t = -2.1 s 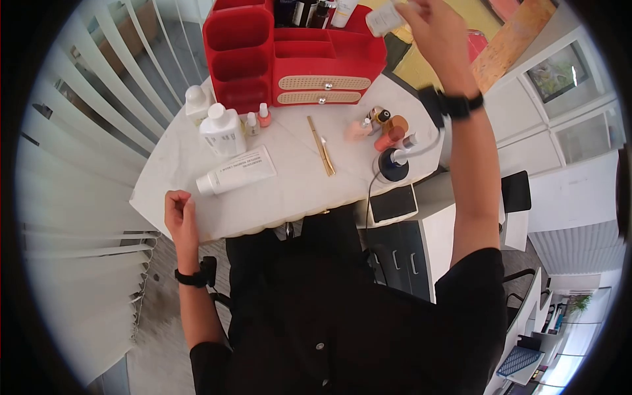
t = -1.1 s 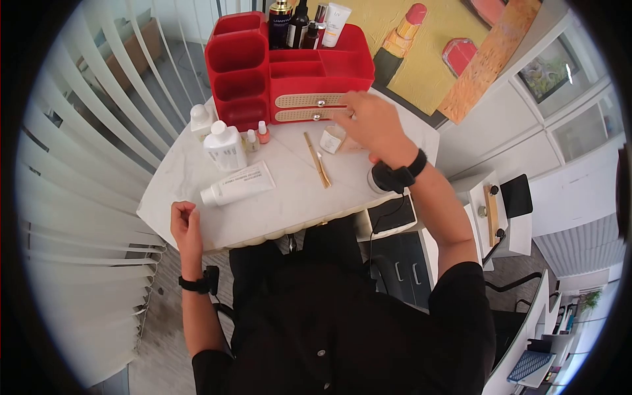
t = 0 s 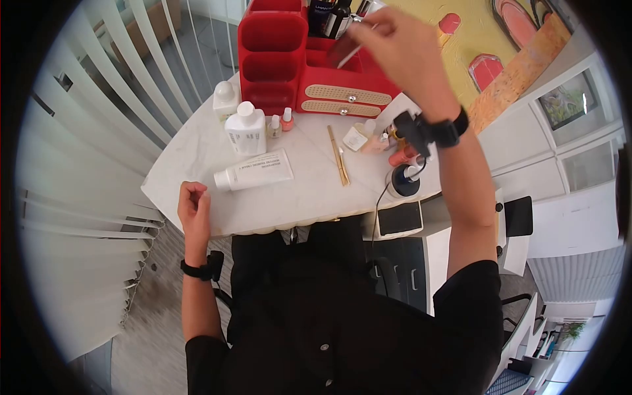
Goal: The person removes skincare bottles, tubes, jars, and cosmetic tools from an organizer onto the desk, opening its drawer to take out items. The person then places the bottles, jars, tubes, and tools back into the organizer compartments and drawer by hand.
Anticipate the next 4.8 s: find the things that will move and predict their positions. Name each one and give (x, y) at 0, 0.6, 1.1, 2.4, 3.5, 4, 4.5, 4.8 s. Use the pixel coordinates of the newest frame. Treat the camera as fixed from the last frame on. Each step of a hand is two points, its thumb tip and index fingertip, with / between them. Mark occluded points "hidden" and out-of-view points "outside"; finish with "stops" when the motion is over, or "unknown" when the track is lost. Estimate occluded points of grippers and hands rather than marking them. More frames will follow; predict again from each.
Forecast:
small brown bottle with black cap: (344, 50) (305, 131) stops
slim bottle with silver cap: (361, 18) (361, 18) (358, 23) (324, 120) (327, 114) stops
white UV sunscreen tube: (373, 7) (373, 7) (373, 7) (373, 7) (395, 62) (318, 150) stops
right hand: (361, 28)/(371, 29) (316, 106)/(324, 96) outside (325, 111)/(339, 101) (424, 51)/(423, 47) (327, 144)/(331, 140) (367, 22)/(379, 11) outside

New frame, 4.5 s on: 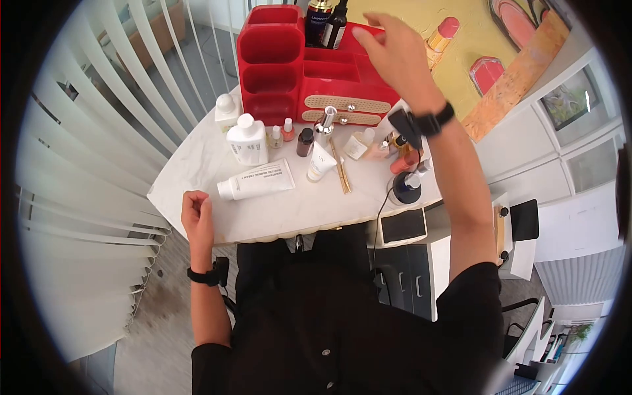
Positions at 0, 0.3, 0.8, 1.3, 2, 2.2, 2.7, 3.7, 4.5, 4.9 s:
white UV sunscreen tube: (321, 162) (321, 162) (321, 162) (326, 157) (341, 205) (325, 205) (315, 195) (305, 184) stops
black spray bottle with white label: (335, 28) (333, 27) (381, 39) (383, 175) (371, 168) (357, 166) (330, 154) stops
dark blue bottle with gold top: (317, 21) (317, 21) (317, 21) (317, 21) (317, 21) (317, 21) (317, 21) (315, 22) (392, 169) (380, 166)
left hand: (207, 200)/(205, 198) (206, 201)/(205, 198) (206, 205)/(201, 202) (330, 177)/(311, 154) (324, 196)/(333, 189) (319, 190)/(327, 184) (314, 211)/(320, 185) (209, 206)/(205, 202) stops
right hand: (360, 31)/(372, 19) (335, 8)/(346, 6) (408, 22)/(415, 19) (406, 160)/(408, 154) (388, 155)/(392, 148) (373, 156)/(377, 148) (336, 145)/(342, 134) (307, 12)/(321, 10) (388, 170)/(407, 161) (375, 173)/(393, 149)

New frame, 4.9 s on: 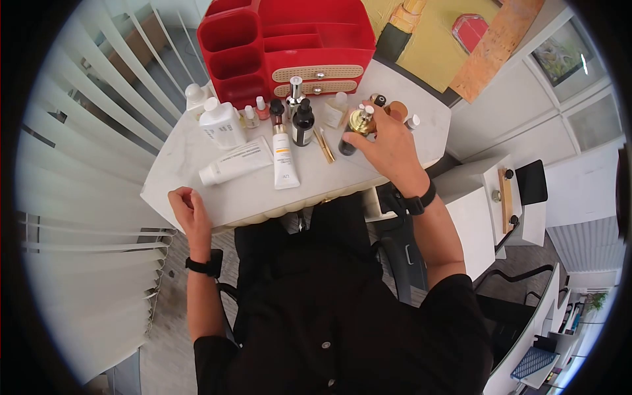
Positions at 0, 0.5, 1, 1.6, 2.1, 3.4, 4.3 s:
tiny white jar: (396, 142) (396, 142) (395, 141) (382, 137) (388, 138) hidden (399, 148)
wide white bottle with white cap: (221, 124) (221, 124) (221, 124) (221, 124) (221, 124) (219, 123) (219, 140)
large white cream tube: (237, 162) (237, 162) (237, 162) (237, 162) (237, 162) (237, 162) (250, 173)
left hand: (192, 193)/(190, 191) (191, 192)/(191, 190) (190, 190)/(190, 189) (189, 190)/(189, 189) (189, 192)/(190, 191) (235, 138)/(197, 120) (239, 147)/(203, 132)
right hand: (349, 136)/(367, 109) (426, 134)/(436, 123) (384, 170)/(410, 145) (379, 166)/(404, 143) (386, 146)/(397, 131) (426, 152)/(421, 151) (427, 135)/(420, 145)

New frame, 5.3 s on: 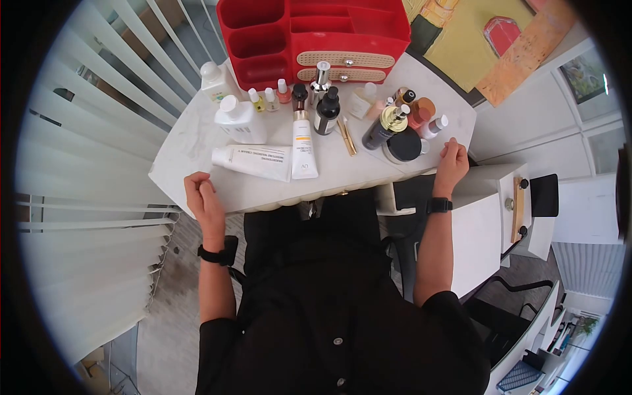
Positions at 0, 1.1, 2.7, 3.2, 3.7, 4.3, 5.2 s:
left hand: (203, 183)/(207, 176) outside/(84, 285) unknown
right hand: (453, 139)/(444, 146) (547, 343)/(511, 26) (611, 224)/(608, 193) unknown

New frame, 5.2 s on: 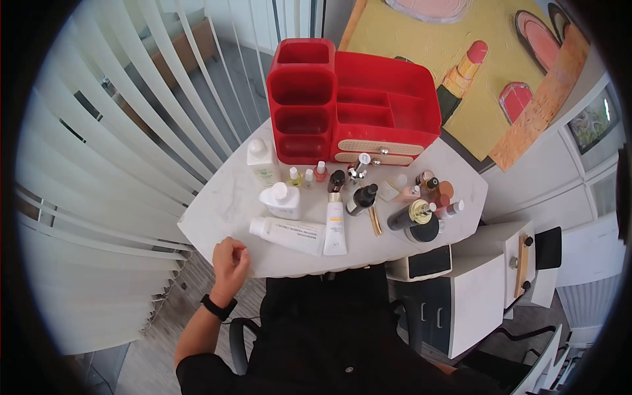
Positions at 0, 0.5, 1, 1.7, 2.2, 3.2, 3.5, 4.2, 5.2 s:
dark blue bottle with gold top: (410, 216) (410, 216) (410, 216) (410, 216) (410, 216) (413, 221) (414, 218) (437, 76) (451, 117)
left hand: (245, 252)/(242, 251) (246, 253)/(243, 251) (245, 254)/(242, 251) (244, 253)/(242, 250) (233, 242)/(230, 254) stops
right hand: (405, 353)/(405, 353) (402, 341)/(403, 341) (395, 337)/(396, 336) (401, 348)/(401, 346) (437, 258)/(441, 274) (427, 219)/(443, 199) (409, 225)/(428, 202) (435, 59)/(451, 55) (393, 180)/(401, 147)

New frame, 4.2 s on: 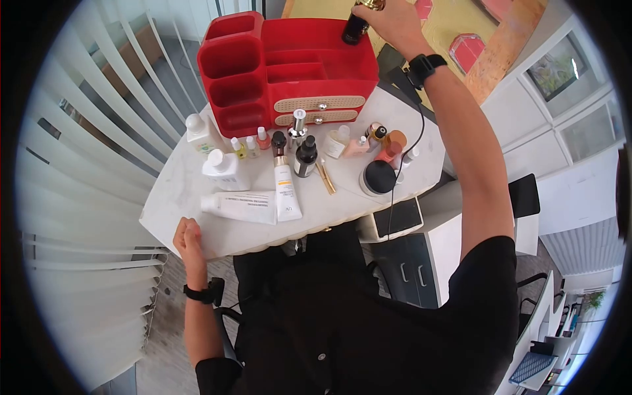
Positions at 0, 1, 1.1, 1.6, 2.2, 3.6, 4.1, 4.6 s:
black spray bottle with white label: (305, 158) (305, 158) (305, 158) (310, 158) (339, 18) (334, 26) stops
dark blue bottle with gold top: (360, 20) (347, 28) stops
right hand: (361, 8)/(380, 3) (321, 122)/(327, 90) (309, 149)/(308, 112) (311, 151)/(312, 137) outside (329, 49)/(336, 51) (332, 47)/(346, 49) (336, 45)/(347, 48)

